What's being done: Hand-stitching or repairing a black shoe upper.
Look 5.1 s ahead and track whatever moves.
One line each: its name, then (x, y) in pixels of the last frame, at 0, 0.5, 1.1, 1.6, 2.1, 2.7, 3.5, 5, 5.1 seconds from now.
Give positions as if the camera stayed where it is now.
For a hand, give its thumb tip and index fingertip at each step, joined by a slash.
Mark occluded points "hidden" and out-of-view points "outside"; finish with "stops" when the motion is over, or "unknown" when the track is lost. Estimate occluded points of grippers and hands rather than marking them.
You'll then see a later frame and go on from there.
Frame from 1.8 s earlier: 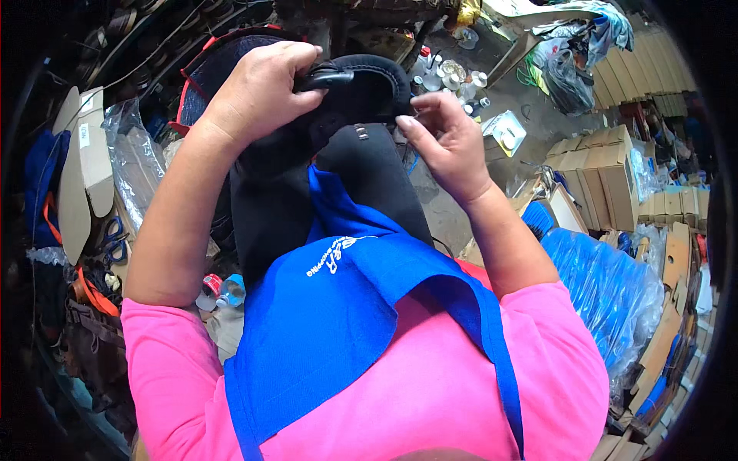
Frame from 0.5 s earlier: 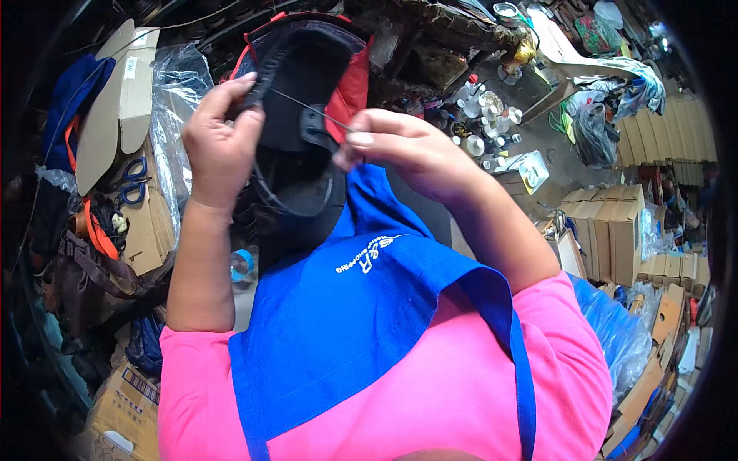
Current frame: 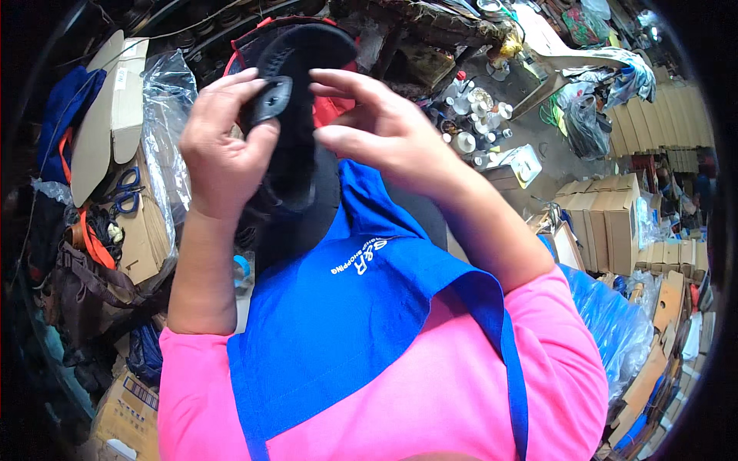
black leather shoe upper: (288, 124) (217, 131) (295, 196) (293, 199) (294, 198) (297, 196) (294, 195) (300, 197) (301, 197)
sewing needle with thread: (383, 141) (436, 159) (625, 120) (291, 151) (292, 153) stops
left hand: (261, 115)/(259, 82) (171, 119)/(168, 107) (265, 154)/(268, 152) (268, 148)/(274, 150) (269, 148)/(276, 150) (275, 150)/(282, 150) (273, 150)/(280, 150) (280, 157)/(286, 146) (282, 160)/(289, 148)
right hand: (324, 138)/(317, 91) (459, 174)/(451, 184) (643, 122)/(633, 113) (304, 163)/(298, 152) (309, 161)/(303, 151) (315, 160)/(306, 152) (315, 158)/(305, 151) (319, 166)/(303, 161) (321, 167)/(307, 161)

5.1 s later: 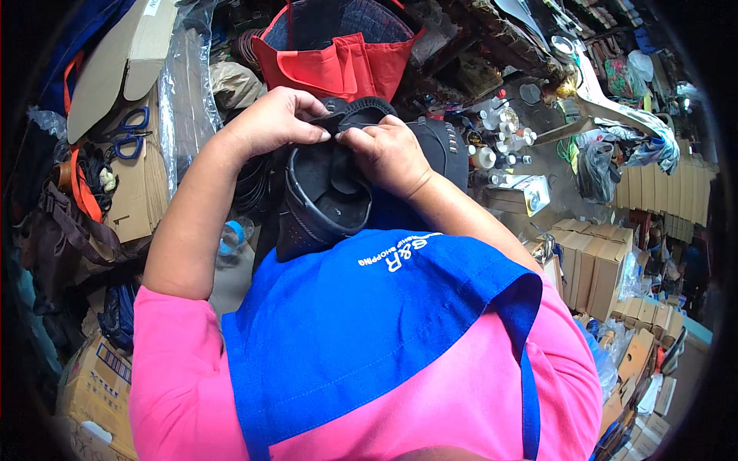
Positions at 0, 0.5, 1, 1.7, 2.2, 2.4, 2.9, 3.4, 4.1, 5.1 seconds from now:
black leather shoe upper: (330, 179) (328, 176) (333, 179) (332, 180) (344, 157) (345, 159) (348, 159) (349, 156) (349, 153) (307, 181)
left hand: (321, 135)/(329, 123) (315, 129)/(328, 122) (325, 136)/(321, 126) (321, 145)/(314, 127) (316, 147)/(335, 112) (324, 152)/(333, 120) (328, 150)/(328, 120) (326, 154)/(332, 124) (333, 152)/(336, 127) (316, 139)/(323, 135)
right hand: (358, 152)/(346, 143) (361, 145)/(353, 138) (353, 140)/(348, 125) (353, 139)/(351, 124) (362, 124)/(353, 112) (362, 128)/(352, 114) (362, 129)/(350, 113) (366, 126)/(356, 112) (362, 126)/(359, 116) (350, 145)/(334, 141)

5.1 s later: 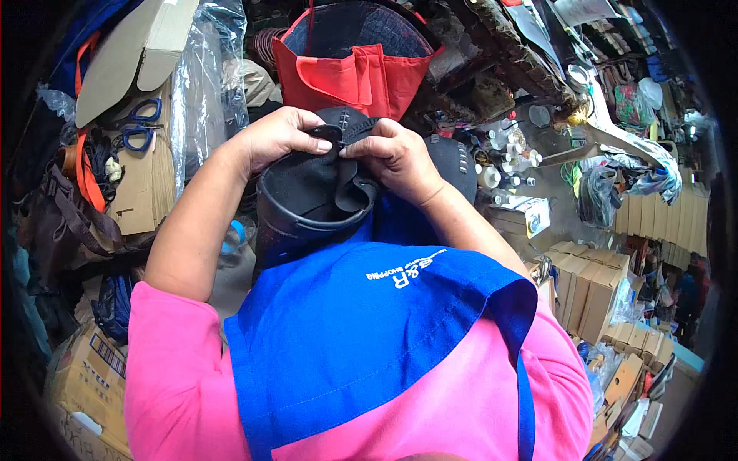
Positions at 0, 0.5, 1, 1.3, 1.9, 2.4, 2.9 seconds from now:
black leather shoe upper: (317, 190) (319, 189) (321, 203) (322, 198) (318, 200) (334, 164) (328, 169)
sewing needle with thread: (340, 146) (345, 147) (351, 152) (354, 156) (366, 144) (378, 133) hidden
left hand: (329, 149)/(336, 145) (334, 147)/(339, 144) (326, 162)/(327, 154) (312, 154)/(310, 149) (313, 154)/(316, 148) (332, 141)/(349, 137) (350, 148)/(339, 106)
right hand: (362, 158)/(347, 153) (363, 157)/(354, 154) (354, 157)/(345, 154) (362, 165)/(364, 151) (345, 152)/(350, 148) (390, 146)/(390, 136) (373, 160)/(371, 155)

